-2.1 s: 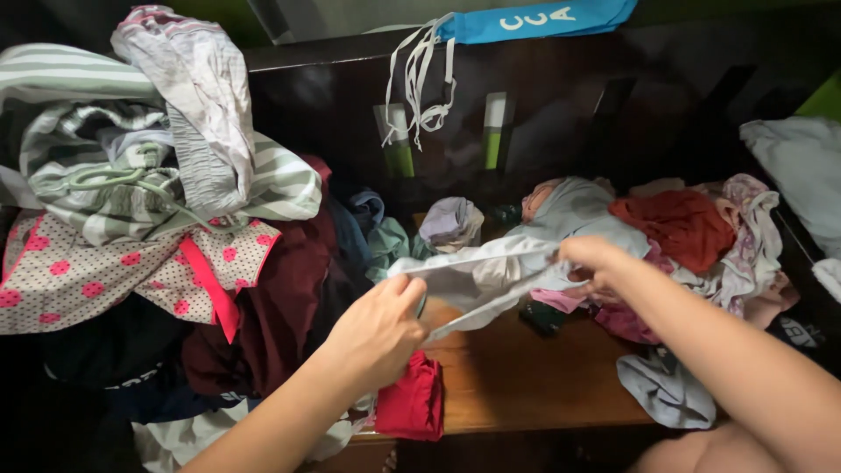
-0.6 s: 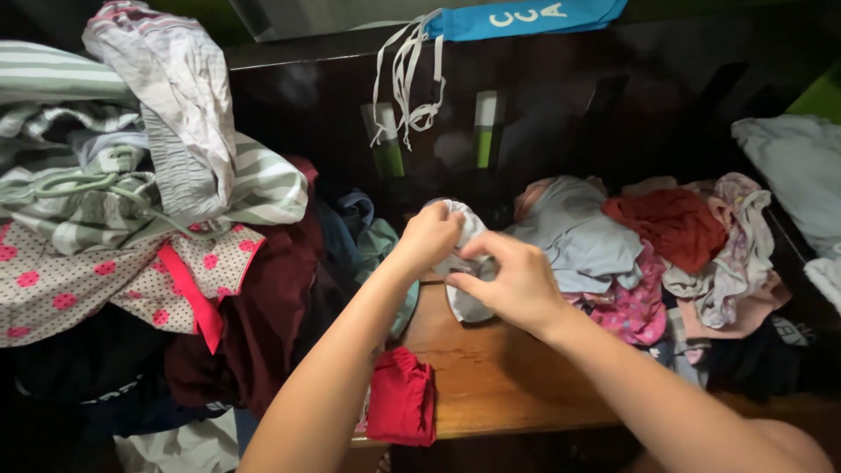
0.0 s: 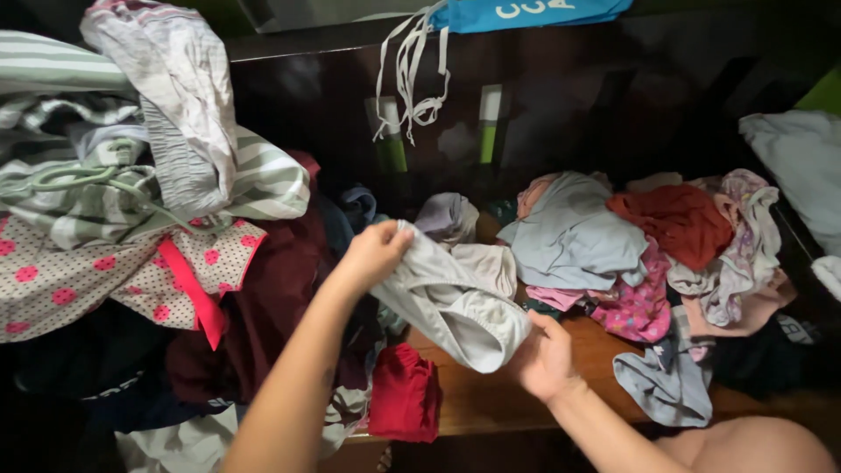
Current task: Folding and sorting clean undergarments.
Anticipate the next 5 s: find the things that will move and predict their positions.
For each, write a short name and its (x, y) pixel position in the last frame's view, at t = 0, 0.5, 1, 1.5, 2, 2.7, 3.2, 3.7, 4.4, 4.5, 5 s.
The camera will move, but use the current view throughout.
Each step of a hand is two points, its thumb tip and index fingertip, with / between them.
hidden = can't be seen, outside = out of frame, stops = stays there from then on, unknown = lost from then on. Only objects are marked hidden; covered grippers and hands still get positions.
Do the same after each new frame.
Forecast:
white underwear: (453, 300) (475, 260) (487, 253) (492, 263) (489, 276) (479, 323) stops
red-orange dotted underwear: (674, 223) (674, 223) (674, 223) (678, 191) (540, 271) (509, 249) (492, 241) (468, 249) (482, 283) (490, 280) (506, 304)
left hand: (412, 232)/(405, 237) (523, 314)/(521, 280) (514, 286)/(487, 255) (524, 259)/(503, 236) (553, 220)/(538, 197) (384, 258)/(391, 262) (424, 230)/(436, 231) (396, 295)/(380, 280) (412, 290)/(406, 279) (428, 285)/(410, 272) (542, 408)/(584, 400)
right hand: (530, 309)/(498, 303) (500, 248)/(493, 248) (515, 243)/(519, 233) (696, 145)/(677, 151) (577, 192)/(553, 195) (619, 180)/(600, 174) (568, 207)/(565, 210) (566, 223)/(556, 221) (588, 230)/(586, 228) (600, 202)/(597, 199) (517, 223)/(507, 220)

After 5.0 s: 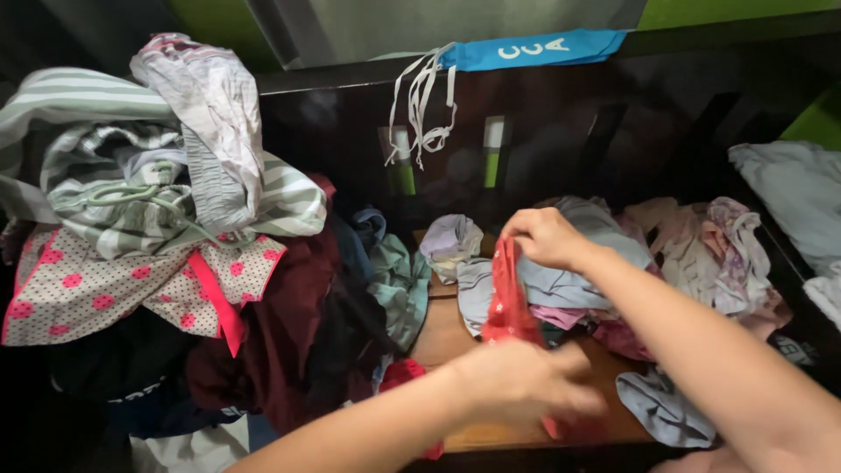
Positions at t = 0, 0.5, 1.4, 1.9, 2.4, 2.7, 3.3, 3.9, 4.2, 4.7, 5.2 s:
red-orange dotted underwear: (510, 313) (476, 255) (490, 278) (502, 286) (489, 267) (482, 264) (495, 246) (498, 247) (511, 275) stops
pale blue bear-print tank top: (585, 252) (585, 252) (585, 252) (585, 252) (585, 252) (585, 252) (585, 252) (582, 249) (585, 244) (540, 281) (411, 308)
pink patterned underwear: (623, 336) (623, 336) (623, 336) (623, 336) (623, 336) (623, 336) (623, 336) (623, 336) (623, 336) (623, 336) (646, 295)
left hand: (544, 409)/(584, 401) (466, 233)/(459, 232) (448, 257)/(451, 226) (541, 347)/(534, 311) (486, 306)/(479, 278) (517, 306)/(495, 270) (454, 284)/(456, 288) (526, 299)/(503, 263) (546, 269)/(542, 277) (521, 251)/(528, 249) (387, 246)/(380, 259)
right hand: (519, 235)/(510, 233) (509, 248)/(500, 240) (533, 286)/(512, 280) (522, 289)/(512, 287) (501, 274)/(495, 265) (498, 282)/(492, 272) (510, 256)/(506, 247) (633, 246)/(645, 241) (558, 306)/(553, 290) (599, 299)/(601, 299) (657, 271)/(675, 260)

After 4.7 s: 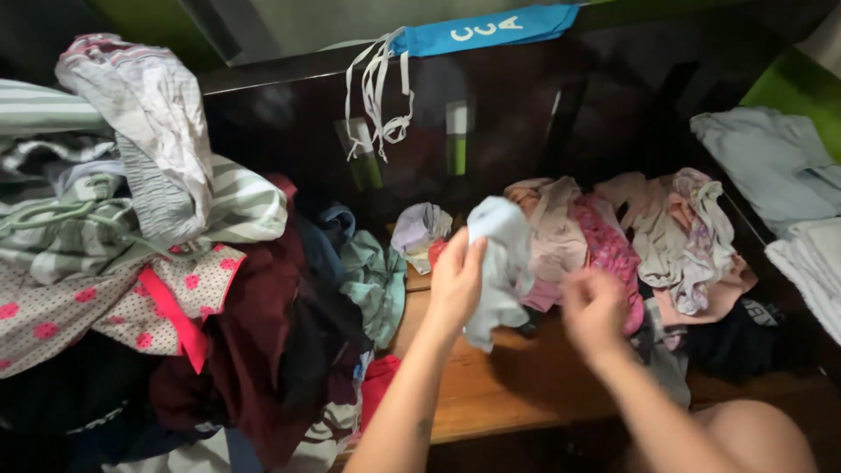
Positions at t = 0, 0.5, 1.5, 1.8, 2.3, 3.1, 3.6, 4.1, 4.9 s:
pale blue bear-print tank top: (499, 269) (376, 306) (418, 319) (431, 317) (640, 223) (627, 235) stops
pink patterned underwear: (607, 252) (616, 273) (548, 323) (602, 341) (539, 358) (493, 286) (419, 267) (444, 222) outside
left hand: (483, 240)/(491, 237) (350, 244)/(345, 258) (499, 317)/(490, 305) (428, 310)/(419, 301) (590, 263)/(565, 228) (423, 232)/(434, 221) (395, 165)/(389, 163) (374, 171)/(335, 178) (453, 358)/(460, 328)
right hand: (567, 282)/(570, 281) (626, 248)/(643, 236) (584, 304)/(583, 256) (610, 330)/(607, 269) (538, 365)/(557, 309) (533, 194)/(537, 192) (488, 204)/(477, 183) (529, 130)/(517, 117) (614, 408)/(610, 388)

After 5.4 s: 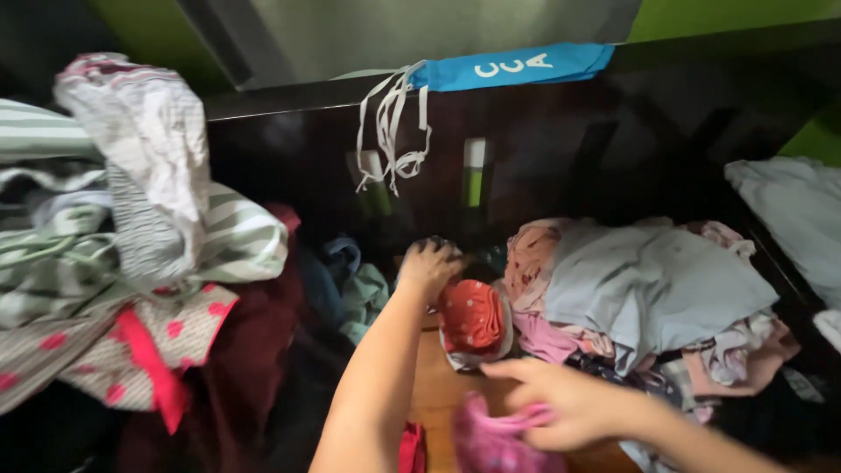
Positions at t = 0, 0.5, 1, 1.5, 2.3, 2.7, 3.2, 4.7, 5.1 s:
white underwear: (478, 356) (478, 356) (487, 352) hidden hidden hidden (475, 273) stops
red-orange dotted underwear: (472, 314) (472, 314) (483, 314) (461, 287) (446, 266) stops
pink patterned underwear: (502, 440) (485, 412) (484, 412) (516, 395) (515, 356) (493, 252) (472, 405) (466, 351) (480, 360)
lavender and cream folded underwear bundle: (431, 263) (395, 280) (394, 268) stops
left hand: (447, 281)/(462, 257) (423, 283)/(415, 269) (477, 322)/(474, 285) (489, 299)/(471, 264) (503, 310)/(511, 292) (447, 253)/(434, 235) outside/(436, 455) (460, 355)/(469, 335) (472, 340)/(468, 324)
right hand: (536, 439)/(543, 425) (517, 385)/(512, 380) (516, 380)/(512, 371) (519, 339)/(523, 333) (530, 297)/(531, 296) (561, 215)/(553, 211) (552, 459)/(530, 453) (503, 348)/(473, 341) (494, 350)/(476, 337)

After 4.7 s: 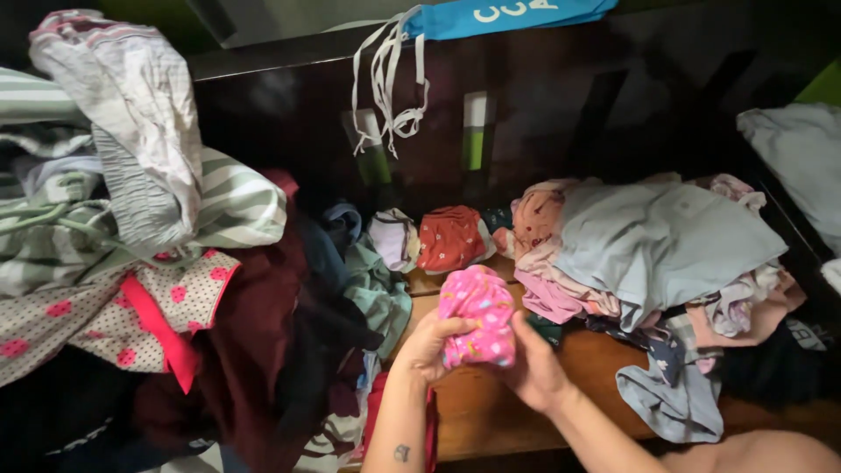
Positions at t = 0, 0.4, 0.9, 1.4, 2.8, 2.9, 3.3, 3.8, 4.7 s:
pale blue bear-print tank top: (660, 244) (660, 244) (660, 244) (660, 244) (660, 244) (660, 244) (683, 232) (708, 231) (499, 324)
pink patterned underwear: (476, 318) (490, 326) (539, 284) outside outside outside outside outside hidden
left hand: (470, 322)/(479, 302) (482, 307)/(477, 291) (525, 253)/(517, 256) outside outside outside (774, 311)/(791, 299) (684, 203)/(662, 207) (514, 244)/(509, 244)
right hand: (514, 315)/(483, 308) (505, 316)/(486, 304) (551, 279)/(533, 271) outside outside outside outside (648, 257)/(668, 251) (506, 282)/(506, 266)

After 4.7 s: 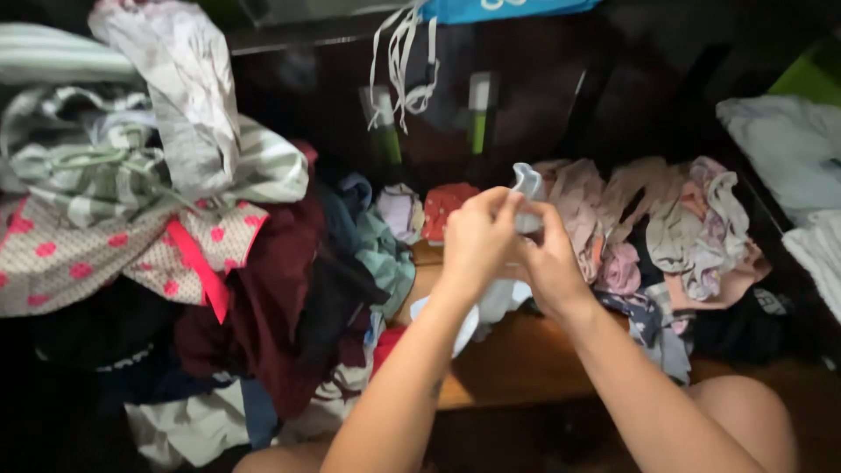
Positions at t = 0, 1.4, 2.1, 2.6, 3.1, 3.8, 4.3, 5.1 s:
pale blue bear-print tank top: (499, 276) (513, 293) (509, 342) (513, 386) (464, 302) (493, 290) (494, 198) (479, 81)
right hand: (510, 229)/(510, 216) (456, 258)/(462, 259) unknown

